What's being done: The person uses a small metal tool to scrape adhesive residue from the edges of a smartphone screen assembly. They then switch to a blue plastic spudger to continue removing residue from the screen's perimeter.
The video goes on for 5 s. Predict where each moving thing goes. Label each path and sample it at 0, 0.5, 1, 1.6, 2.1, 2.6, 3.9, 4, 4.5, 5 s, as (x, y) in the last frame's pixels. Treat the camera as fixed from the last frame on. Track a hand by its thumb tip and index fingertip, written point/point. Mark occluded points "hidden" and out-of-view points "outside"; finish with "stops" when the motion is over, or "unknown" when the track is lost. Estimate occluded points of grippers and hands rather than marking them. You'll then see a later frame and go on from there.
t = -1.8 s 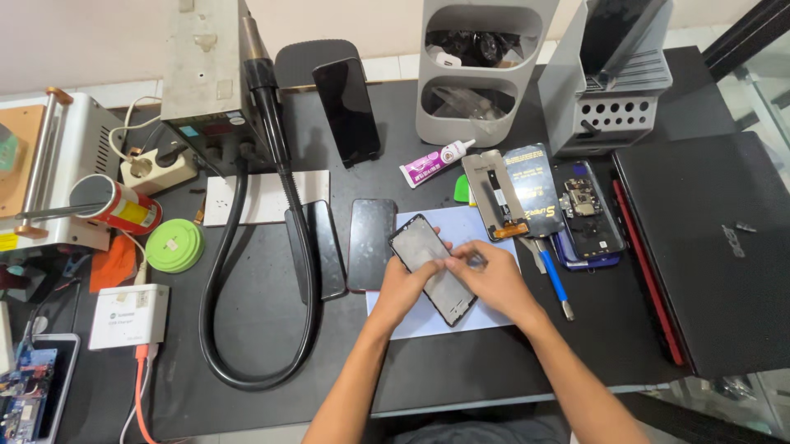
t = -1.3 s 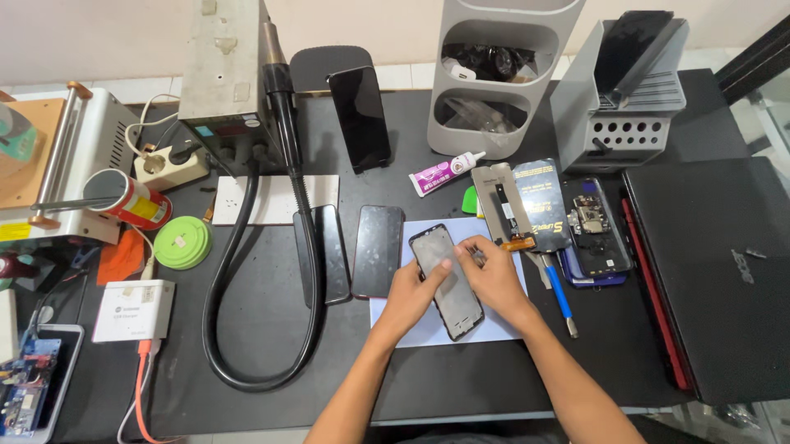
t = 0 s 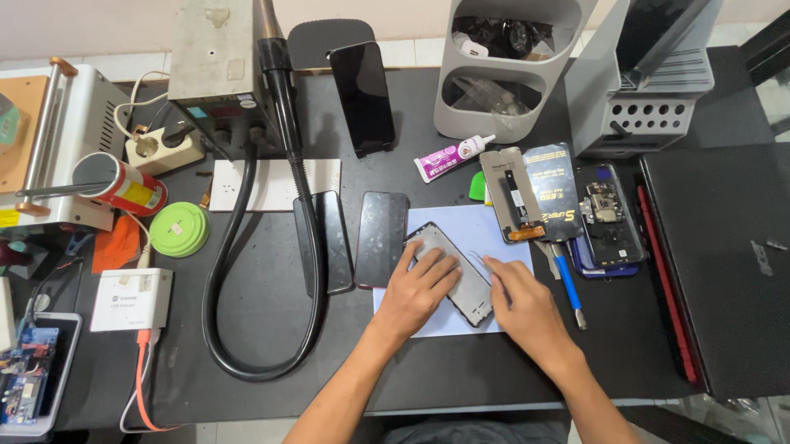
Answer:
curved metal tweezers: (485, 265) (478, 262) (473, 257) hidden hidden hidden (467, 223) (460, 219) (465, 223) (454, 208)
right hand: (493, 282)/(486, 259) (481, 270)/(475, 252) (478, 267)/(473, 249) (473, 267)/(463, 242) (467, 264)/(459, 238) (473, 267)/(461, 243) (454, 228)/(466, 221) (443, 225)/(459, 221) (454, 232)/(466, 227) (442, 217)/(457, 212)

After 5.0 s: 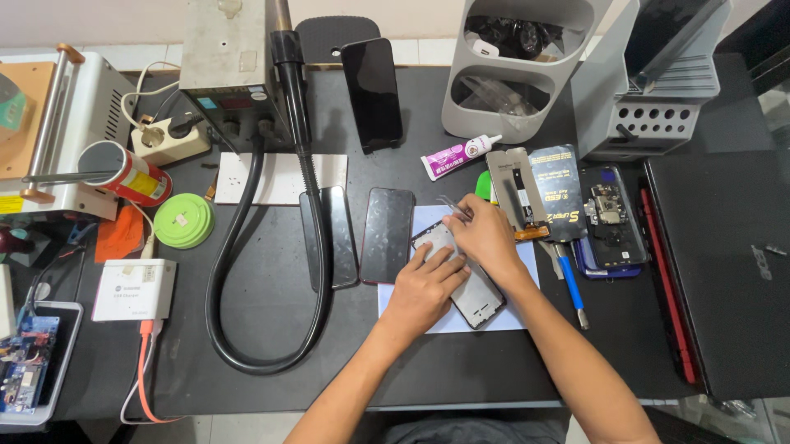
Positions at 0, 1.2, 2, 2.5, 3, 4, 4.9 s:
curved metal tweezers: (459, 211) (479, 232) (469, 243) (470, 243) (470, 241) (482, 245) (479, 241)
right hand: (447, 219)/(461, 215) (473, 233)/(470, 216) (454, 236)/(462, 234) (454, 235)/(463, 236) (454, 235)/(463, 234) (466, 241)/(477, 244) (463, 235)/(473, 237)

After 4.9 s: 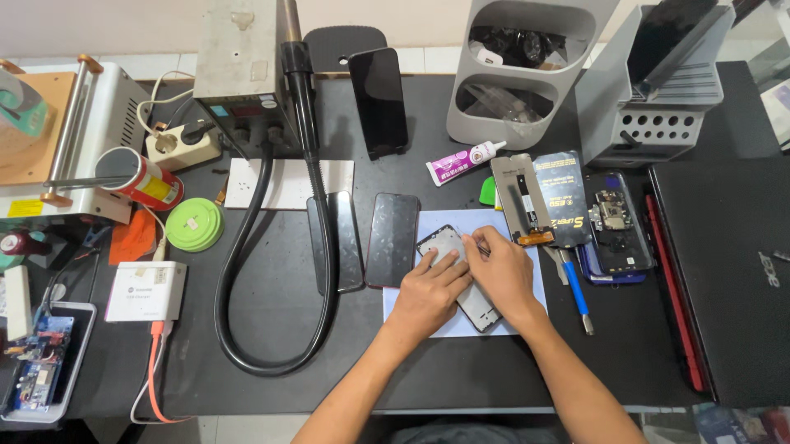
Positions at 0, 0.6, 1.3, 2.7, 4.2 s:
curved metal tweezers: (481, 247) (485, 256) (489, 261) hidden hidden
right hand: (466, 241)/(476, 243) (468, 249)/(482, 252) (485, 261)/(489, 253) (476, 262)/(477, 250) (467, 241)/(466, 231)

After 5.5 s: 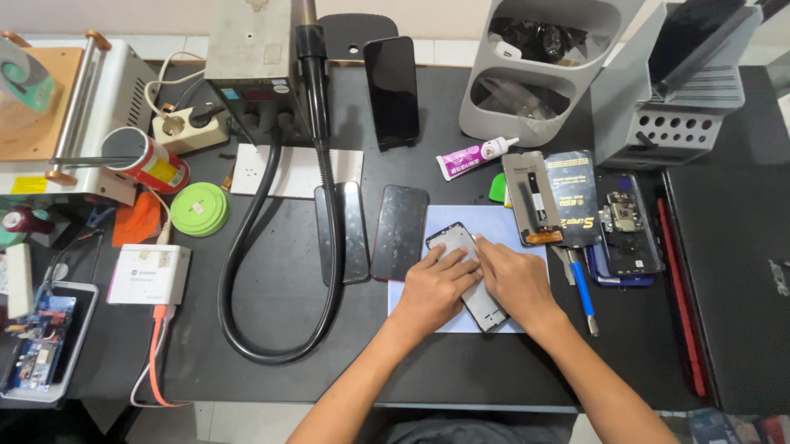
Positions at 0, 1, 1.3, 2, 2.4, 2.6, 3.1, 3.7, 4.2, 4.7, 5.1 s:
smartphone frame with gray inner plate: (469, 276) (467, 275) (482, 294) (479, 288) (475, 281) (475, 281) (471, 262) (467, 268) (470, 272) stops
curved metal tweezers: hidden (504, 230) (495, 228) (499, 232) (499, 233) (500, 235) (513, 230) (524, 225) (520, 225) (516, 231) (526, 226)
left hand: (457, 285)/(476, 272) (459, 285)/(474, 274) (472, 302)/(492, 288) (471, 300)/(488, 285) (467, 291)/(483, 277) (458, 282)/(480, 269) (447, 205)/(475, 192) (435, 209)/(478, 204) (442, 211)/(488, 210) (438, 213)/(480, 210) (442, 215)/(486, 215)
right hand: (478, 253)/(475, 236) (487, 226)/(486, 223) (478, 228)/(482, 233) (484, 235)/(481, 238) (483, 241)/(481, 240) (483, 239)/(481, 238) (493, 228)/(493, 234) (500, 220)/(499, 227) (507, 218)/(500, 230) (492, 228)/(491, 232) (513, 222)/(508, 232)

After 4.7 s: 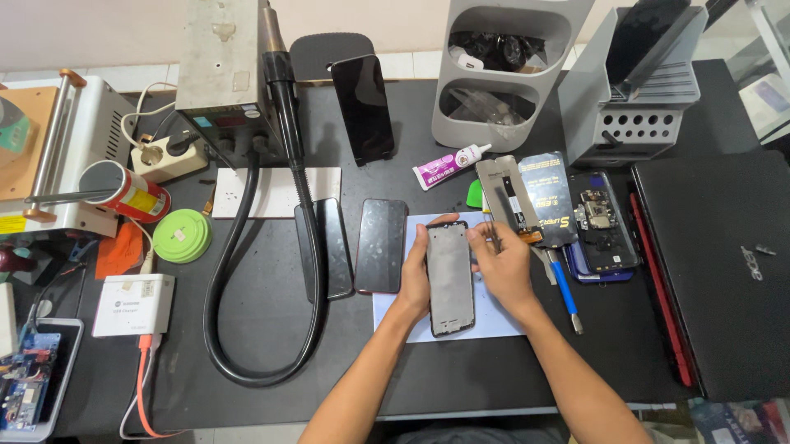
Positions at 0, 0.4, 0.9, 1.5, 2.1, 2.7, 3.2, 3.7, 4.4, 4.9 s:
curved metal tweezers: (494, 236) (503, 230) (490, 232) (491, 238) (468, 252) (470, 245) (474, 245) (479, 238) (476, 245) (473, 246)
left hand: (418, 225)/(458, 218) (421, 226)/(464, 222) (419, 226)/(462, 223) (398, 225)/(436, 210) (395, 226)/(430, 210) (407, 224)/(440, 212) stops
right hand: (471, 234)/(471, 239) (490, 227)/(487, 237) (473, 235)/(472, 237) (480, 236)/(472, 233) (460, 254)/(459, 236) (466, 248)/(462, 234) (467, 241)/(461, 225) (468, 238)/(470, 222) (458, 235)/(459, 239) (454, 235)/(459, 241)

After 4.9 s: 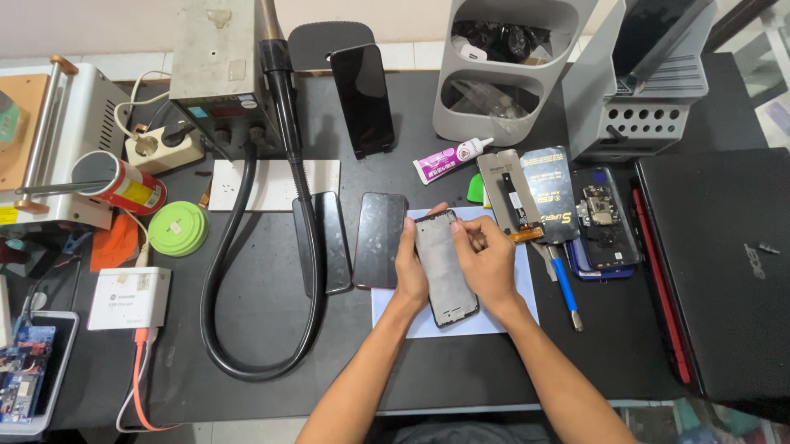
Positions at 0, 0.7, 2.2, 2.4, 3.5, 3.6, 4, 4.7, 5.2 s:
curved metal tweezers: (474, 239) (471, 240) (471, 240) (471, 240) (473, 239) (472, 240) (476, 243) (473, 243) (498, 228)
right hand: (455, 228)/(459, 234) (455, 228)/(463, 234) (453, 228)/(464, 242) (452, 228)/(464, 244) (452, 227)/(469, 247) (452, 228)/(467, 247) (455, 228)/(469, 247) (453, 230)/(468, 250) (468, 225)/(473, 222)

